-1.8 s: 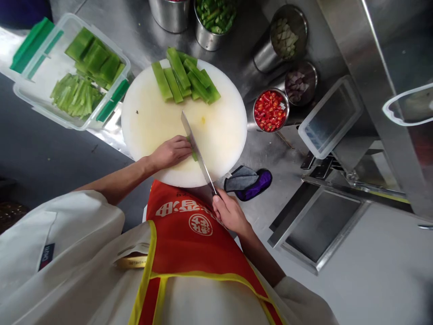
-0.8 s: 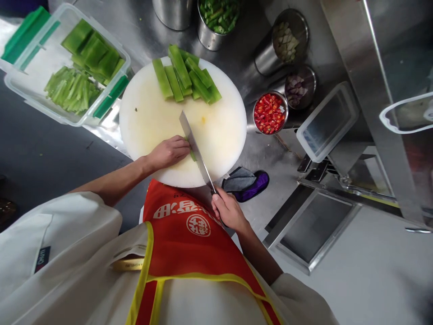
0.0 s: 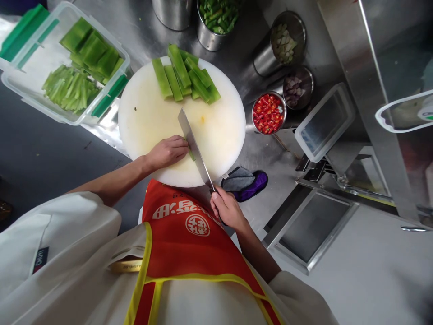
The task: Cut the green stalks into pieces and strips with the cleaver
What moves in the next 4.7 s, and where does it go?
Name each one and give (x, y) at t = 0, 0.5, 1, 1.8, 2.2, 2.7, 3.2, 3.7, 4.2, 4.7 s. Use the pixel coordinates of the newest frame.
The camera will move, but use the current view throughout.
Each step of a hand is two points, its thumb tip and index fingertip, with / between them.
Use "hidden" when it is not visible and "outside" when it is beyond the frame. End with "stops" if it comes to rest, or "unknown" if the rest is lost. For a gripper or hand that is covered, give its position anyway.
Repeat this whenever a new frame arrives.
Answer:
steel cleaver with black handle: (199, 157) (199, 160) (206, 153) (207, 163) (203, 170) (206, 200) (201, 192) (210, 178) (203, 172) (196, 172)
green stalk piece: (189, 152) (190, 152) (194, 149) (213, 147) (218, 144) (215, 144) (218, 140) stops
green stalk piece: hidden hidden hidden hidden hidden hidden hidden (192, 78) (184, 150) (187, 151)
left hand: (187, 153)/(191, 153) (188, 153)/(191, 154) (189, 153)/(194, 151) (203, 149)/(207, 144) (209, 143)/(212, 142) (208, 141)/(220, 132) (198, 94)/(205, 90) (200, 107)/(206, 103) (180, 156)/(186, 153) (183, 154)/(187, 152)
right hand: (213, 194)/(204, 191) (212, 194)/(205, 194) (216, 193)/(208, 183) (206, 190)/(202, 174) (205, 200)/(201, 184) (219, 239)/(212, 219) (207, 224)/(201, 200) (205, 212)/(207, 189) (207, 201)/(199, 195) (203, 205)/(194, 199)

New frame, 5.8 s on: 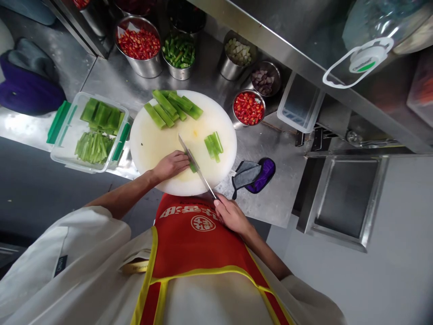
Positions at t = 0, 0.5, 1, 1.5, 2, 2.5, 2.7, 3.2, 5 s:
steel cleaver with black handle: (200, 172) (199, 168) (199, 169) (199, 170) (195, 166) (197, 168) (199, 170) (200, 174) (186, 186)

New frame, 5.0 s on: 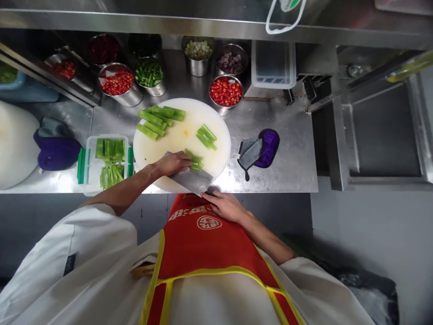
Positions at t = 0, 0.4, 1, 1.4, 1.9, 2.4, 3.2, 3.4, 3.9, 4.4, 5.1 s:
steel cleaver with black handle: (195, 182) (195, 201) (217, 203) (217, 198) (217, 197) (217, 196) (217, 195) (218, 195) (218, 192) (217, 177) (206, 175)
green stalk piece: (194, 161) (194, 161) (195, 164) (197, 159) (206, 140) (208, 142) (200, 144) stops
green stalk piece: hidden hidden hidden hidden hidden hidden hidden hidden (168, 111) (188, 166) (192, 169)
left hand: (190, 167)/(193, 167) (190, 165)/(195, 158) (189, 163)/(191, 160) (191, 157)/(194, 155) (204, 140)/(203, 138) (203, 141)/(202, 138) (187, 167)/(188, 166) (194, 158)/(195, 160) (174, 116)/(175, 111) (184, 163)/(189, 165) (190, 174)/(192, 170)
right hand: (212, 205)/(200, 194) (218, 237)/(205, 219) (213, 240)/(214, 231) (212, 233)/(214, 227) (212, 231)/(213, 226) (213, 229)/(213, 223) (213, 226)/(215, 222) (214, 224)/(215, 221) (215, 220)/(215, 218) (228, 203)/(224, 208) (228, 194)/(222, 192)

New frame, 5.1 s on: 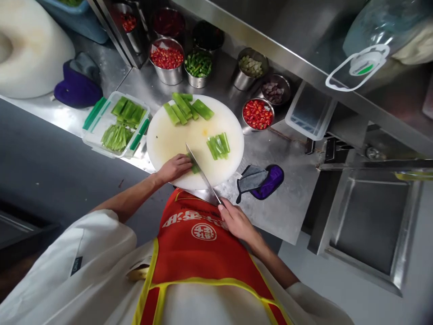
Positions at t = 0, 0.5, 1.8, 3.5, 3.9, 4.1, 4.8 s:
steel cleaver with black handle: (206, 179) (206, 180) hidden (196, 168) stops

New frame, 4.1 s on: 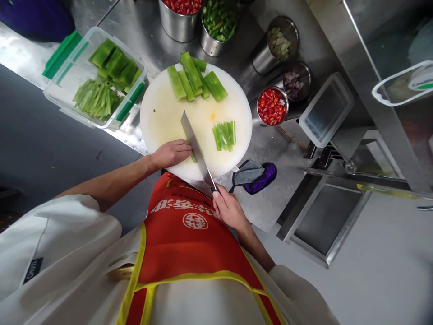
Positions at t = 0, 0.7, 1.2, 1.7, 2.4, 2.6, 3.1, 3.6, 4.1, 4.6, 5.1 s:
steel cleaver with black handle: (200, 159) (199, 156) (202, 164) (198, 160) (202, 164) (197, 168) (182, 178) (206, 212) (210, 219) (195, 197) (194, 195)
green stalk piece: (193, 155) (193, 156) (193, 156) (195, 152) (204, 154) (194, 155) (194, 150) (191, 149) (194, 149) (194, 150) (190, 154)
left hand: (188, 157)/(193, 158) (189, 157)/(192, 158) (189, 157)/(192, 158) (189, 158)/(192, 158) (176, 138)/(178, 138) (182, 151)/(184, 143) (187, 154)/(188, 153) (191, 144)/(193, 141) (188, 153)/(200, 145) (188, 150)/(194, 147) (185, 154)/(191, 152)
right hand: (214, 192)/(208, 195) (212, 188)/(205, 190) (215, 196)/(209, 199) (211, 191)/(204, 189) (209, 205)/(206, 185) (202, 202)/(196, 185) (195, 208)/(185, 195) (228, 254)/(217, 234) (201, 246)/(208, 224) (174, 228)/(178, 220) (173, 225)/(178, 218)

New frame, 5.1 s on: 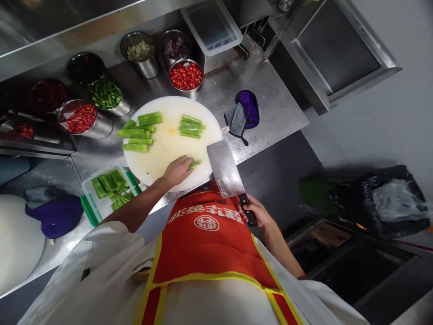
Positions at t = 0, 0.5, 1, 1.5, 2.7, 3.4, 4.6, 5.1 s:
steel cleaver with black handle: (229, 178) (230, 177) (228, 176) (214, 182) (223, 175) (222, 170) (238, 138) (233, 132)
green stalk piece: (194, 164) (195, 164) (196, 164) (194, 163) (195, 137) (196, 137) (180, 142) (181, 143)
left hand: (192, 168)/(193, 163) (197, 168)/(193, 161) (195, 169)/(193, 159) (192, 169)/(192, 161) (197, 141)/(196, 123) (200, 141)/(195, 125) (200, 125)/(189, 119) (201, 126)/(186, 119)
right hand: (243, 207)/(241, 201) (244, 206)/(241, 200) (242, 209)/(237, 197) (226, 220)/(220, 199) (228, 208)/(226, 191) (230, 205)/(227, 187) (258, 160)/(247, 147) (255, 149)/(242, 138)

